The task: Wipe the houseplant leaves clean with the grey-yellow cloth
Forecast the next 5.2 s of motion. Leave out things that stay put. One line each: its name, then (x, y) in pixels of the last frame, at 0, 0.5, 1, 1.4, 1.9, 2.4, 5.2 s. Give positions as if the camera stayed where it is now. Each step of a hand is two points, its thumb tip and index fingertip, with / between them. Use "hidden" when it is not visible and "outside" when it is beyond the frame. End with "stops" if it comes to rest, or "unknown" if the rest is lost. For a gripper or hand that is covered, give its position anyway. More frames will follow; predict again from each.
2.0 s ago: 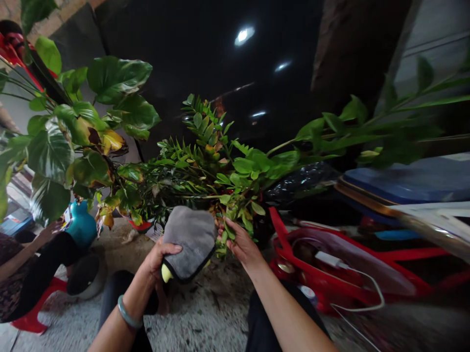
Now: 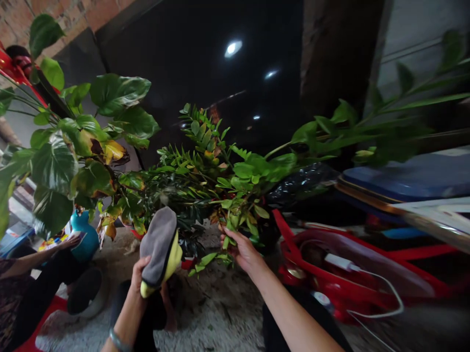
grey-yellow cloth: hidden hidden (190, 224) (190, 179) (196, 189) (182, 206) (178, 205)

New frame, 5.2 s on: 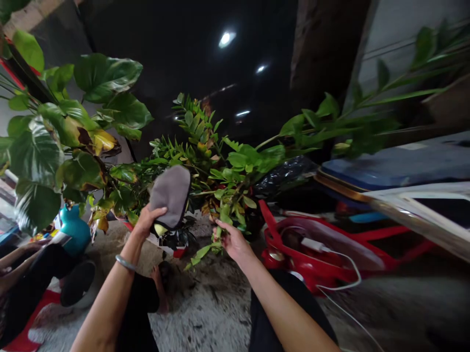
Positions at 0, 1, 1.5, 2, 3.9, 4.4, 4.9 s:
grey-yellow cloth: (170, 198) (177, 181) (159, 212) (136, 219) (167, 235) (168, 222) (173, 217)
left hand: (166, 213)/(163, 207) (168, 194)/(168, 190) (150, 217)/(152, 212) (126, 224)/(126, 219) (166, 240)/(165, 234) (166, 229)/(161, 223) (173, 222)/(168, 215)

